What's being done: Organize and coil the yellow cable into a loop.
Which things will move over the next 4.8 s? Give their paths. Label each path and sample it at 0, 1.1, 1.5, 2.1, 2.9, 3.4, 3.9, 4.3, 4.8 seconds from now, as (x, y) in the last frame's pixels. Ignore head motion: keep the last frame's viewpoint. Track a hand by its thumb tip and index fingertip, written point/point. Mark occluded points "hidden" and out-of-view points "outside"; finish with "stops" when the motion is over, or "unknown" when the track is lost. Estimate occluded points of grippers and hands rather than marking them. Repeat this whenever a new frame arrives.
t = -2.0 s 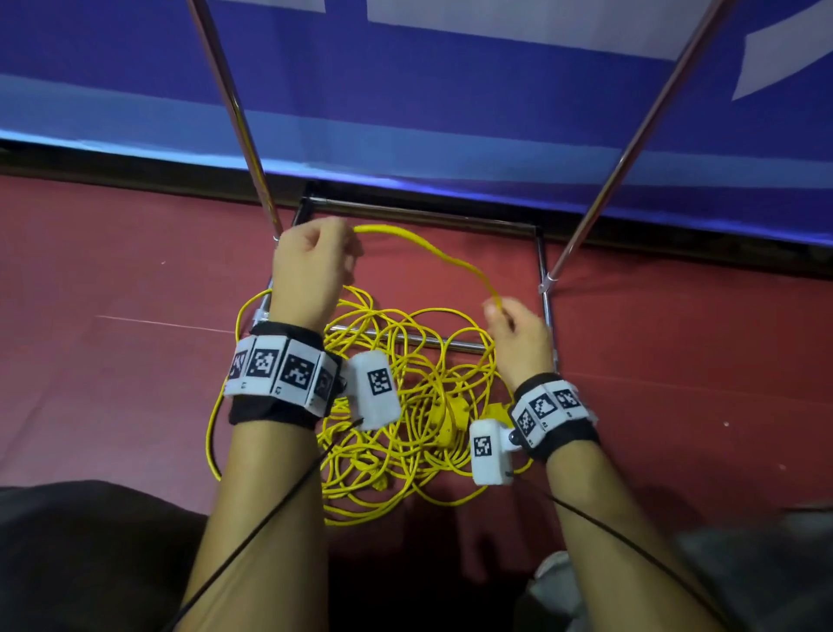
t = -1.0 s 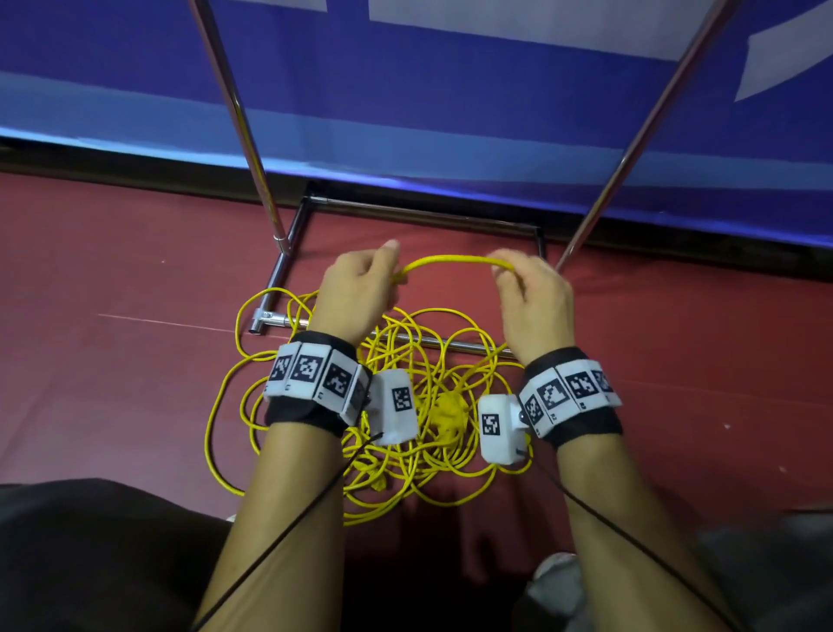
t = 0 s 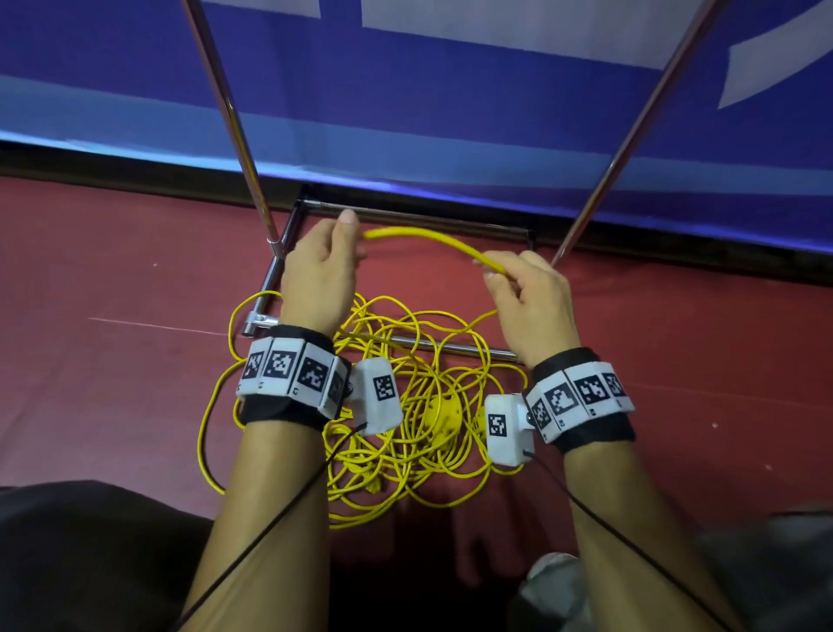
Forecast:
yellow cable: (416, 397) (438, 400) (422, 398) (439, 399) (425, 401) (420, 397) (431, 398) (418, 399) (438, 400)
left hand: (351, 209)/(370, 246) (440, 238)/(427, 290) (363, 232)/(375, 265) (355, 189)/(372, 240) (322, 188)/(339, 242) (363, 229)/(352, 217) (348, 203)/(362, 257) (344, 237)/(371, 250) (407, 221)/(396, 267)
right hand: (488, 275)/(473, 259) (457, 274)/(438, 257) (487, 308)/(477, 309) (491, 330)/(470, 325) (461, 331)/(459, 346) (451, 281)/(442, 273) (427, 330)/(428, 346) (450, 280)/(439, 288) (437, 297)/(434, 321)

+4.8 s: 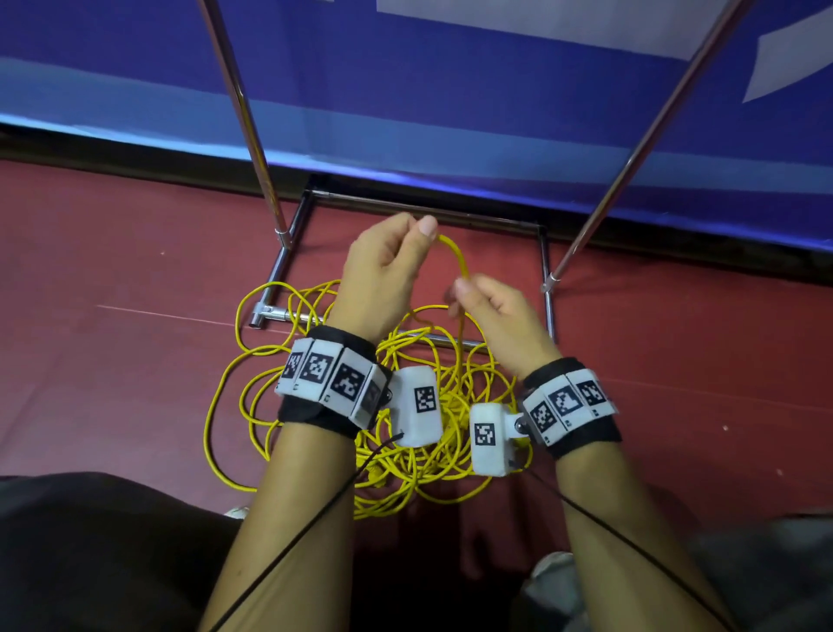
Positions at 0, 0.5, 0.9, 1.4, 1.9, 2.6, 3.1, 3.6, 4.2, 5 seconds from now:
yellow cable: (449, 397) (436, 399) (442, 399) (446, 396) (418, 399) (442, 400) (426, 398) (452, 392) (452, 388) (449, 366)
left hand: (423, 214)/(410, 261) (405, 234)/(418, 278) (358, 207)/(373, 264) (434, 231)/(429, 285) (336, 259)/(355, 271) (372, 205)/(383, 244) (372, 231)/(390, 241) (367, 197)/(384, 244) (439, 224)/(436, 274) (445, 220)/(439, 283)
right hand: (450, 293)/(446, 317) (453, 271)/(448, 268) (462, 323)/(469, 345) (465, 263)/(459, 260) (470, 314)/(459, 314) (468, 299)/(466, 316) (478, 293)/(466, 299) (449, 320)/(452, 344) (480, 242)/(475, 259) (480, 232)/(478, 264)

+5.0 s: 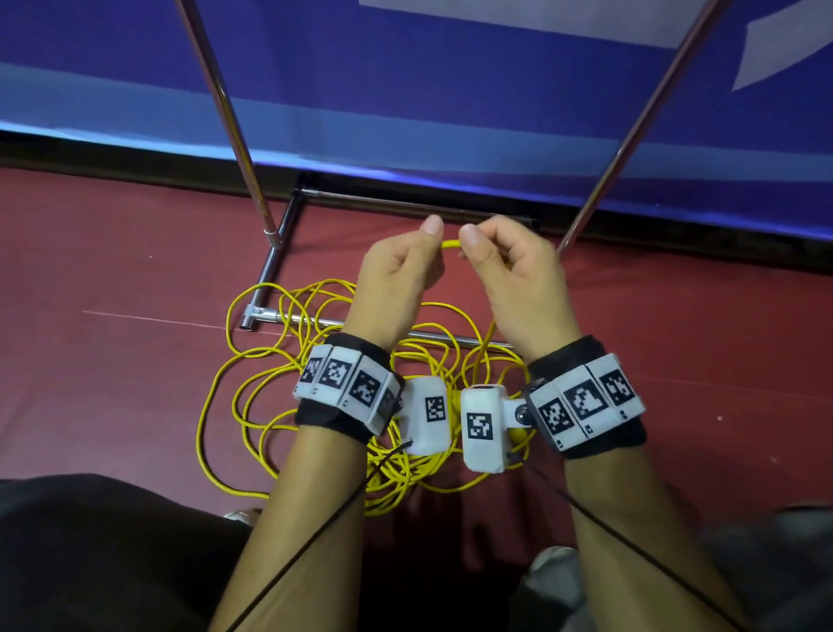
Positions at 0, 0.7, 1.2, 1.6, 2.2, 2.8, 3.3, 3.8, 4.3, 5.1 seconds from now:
yellow cable: (436, 367) (441, 380) (415, 391) (421, 399) (416, 401) (453, 400) (425, 397) (424, 400) (457, 404) (447, 403)
left hand: (428, 218)/(425, 282) (436, 227)/(433, 283) (339, 245)/(354, 267) (373, 212)/(397, 246) (339, 226)/(352, 266) (385, 204)/(393, 267) (390, 232)/(402, 275) (345, 220)/(355, 278) (400, 203)/(412, 273) (387, 193)/(395, 267)
right hand: (464, 230)/(464, 263) (461, 242)/(456, 263) (467, 295)/(462, 315) (466, 246)/(466, 269) (460, 306)/(451, 322) (456, 276)/(453, 302) (470, 278)/(461, 281) (471, 292)/(462, 311) (470, 276)/(463, 311) (455, 286)/(444, 310)

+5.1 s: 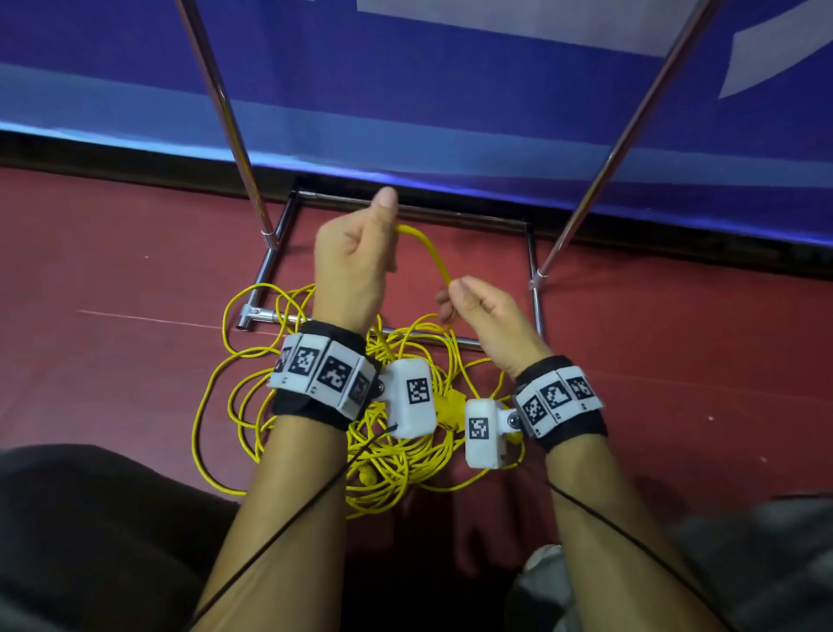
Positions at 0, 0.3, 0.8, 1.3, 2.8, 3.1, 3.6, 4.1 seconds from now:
yellow cable: (442, 397) (413, 394) (446, 397) (406, 399) (423, 395) (434, 396) (424, 401) (411, 401)
left hand: (385, 191)/(392, 263) (363, 232)/(378, 274) (423, 204)/(408, 265) (380, 249)/(372, 287) (417, 203)/(412, 259) (361, 180)/(370, 245) (414, 217)/(420, 264) (348, 225)/(361, 262)
right hand: (451, 284)/(440, 308) (472, 259)/(468, 279) (457, 238)/(447, 270) (454, 282)/(451, 304) (466, 220)/(461, 234) (430, 291)/(420, 318) (472, 206)/(467, 228) (450, 302)/(446, 326)

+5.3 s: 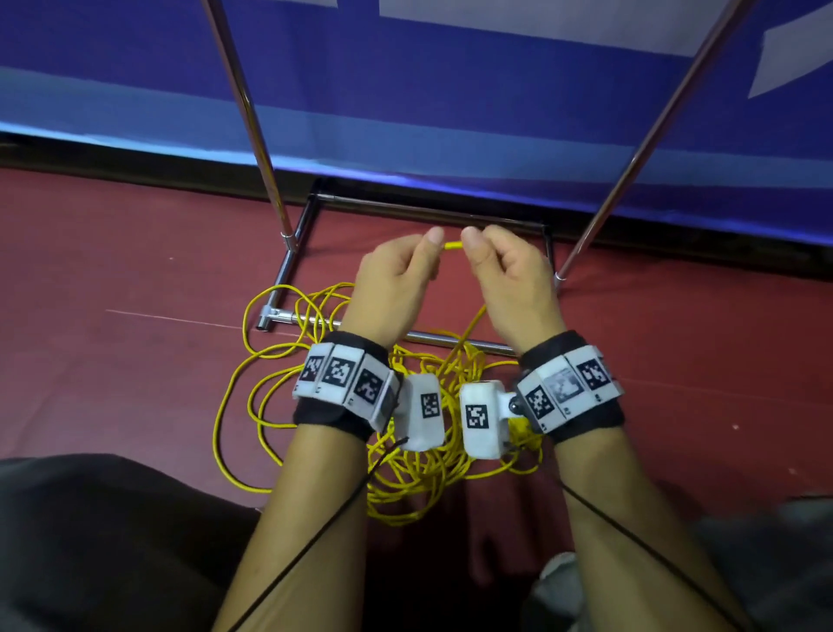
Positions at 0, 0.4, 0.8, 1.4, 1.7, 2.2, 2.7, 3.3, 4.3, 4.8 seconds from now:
yellow cable: (449, 391) (438, 403) (418, 396) (430, 399) (431, 401) (430, 385) (429, 387) (438, 385) stops
left hand: (437, 227)/(426, 278) (369, 207)/(367, 264) (357, 211)/(350, 272) (424, 219)/(407, 258) (407, 221)/(395, 267) (407, 198)/(394, 234) (434, 223)/(397, 260) (449, 256)/(425, 293) (447, 269)/(426, 296) (463, 276)/(442, 299)
right hand: (467, 233)/(479, 276) (442, 312)/(443, 339) (474, 261)/(479, 290) (450, 250)/(462, 277) (426, 340)/(431, 348) (439, 287)/(455, 310) (433, 288)/(438, 307) (437, 291)/(435, 302) (457, 302)/(444, 294) (459, 288)/(439, 276)

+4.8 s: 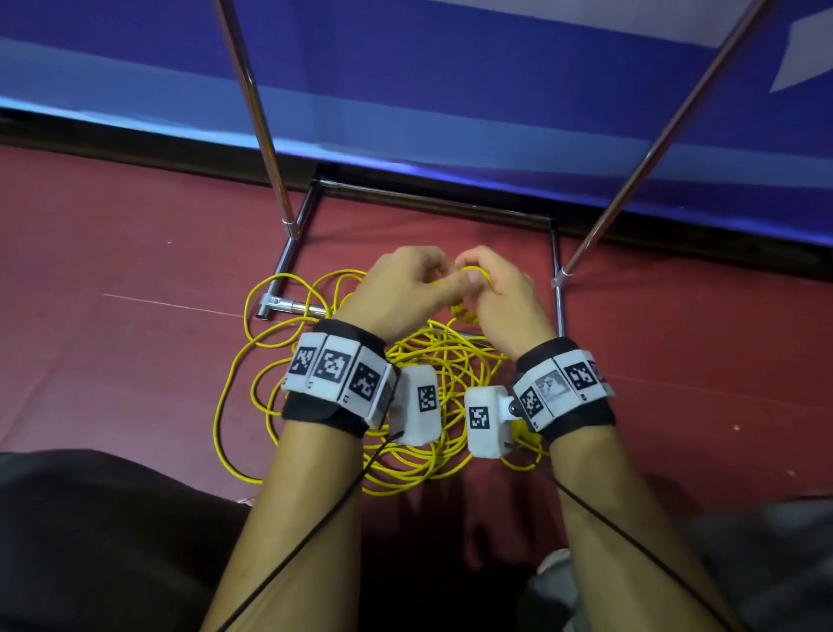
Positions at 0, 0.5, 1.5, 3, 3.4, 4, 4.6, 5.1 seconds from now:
yellow cable: (445, 378) (436, 376) (445, 370) (427, 341) (443, 369) (449, 375) (449, 374) (447, 367)
left hand: (475, 271)/(451, 294) (395, 220)/(410, 256) (455, 257)/(447, 249) (416, 231)/(415, 244) (430, 279)/(431, 273) (466, 240)/(458, 236) (431, 236)/(434, 234) (466, 237)/(461, 275)
right hand: (469, 283)/(448, 269) (449, 300)/(447, 257) (454, 268)/(452, 239) (461, 274)/(489, 236) (531, 244)/(568, 227) (449, 293)/(456, 258) (488, 267)/(484, 251) (437, 285)/(446, 247)

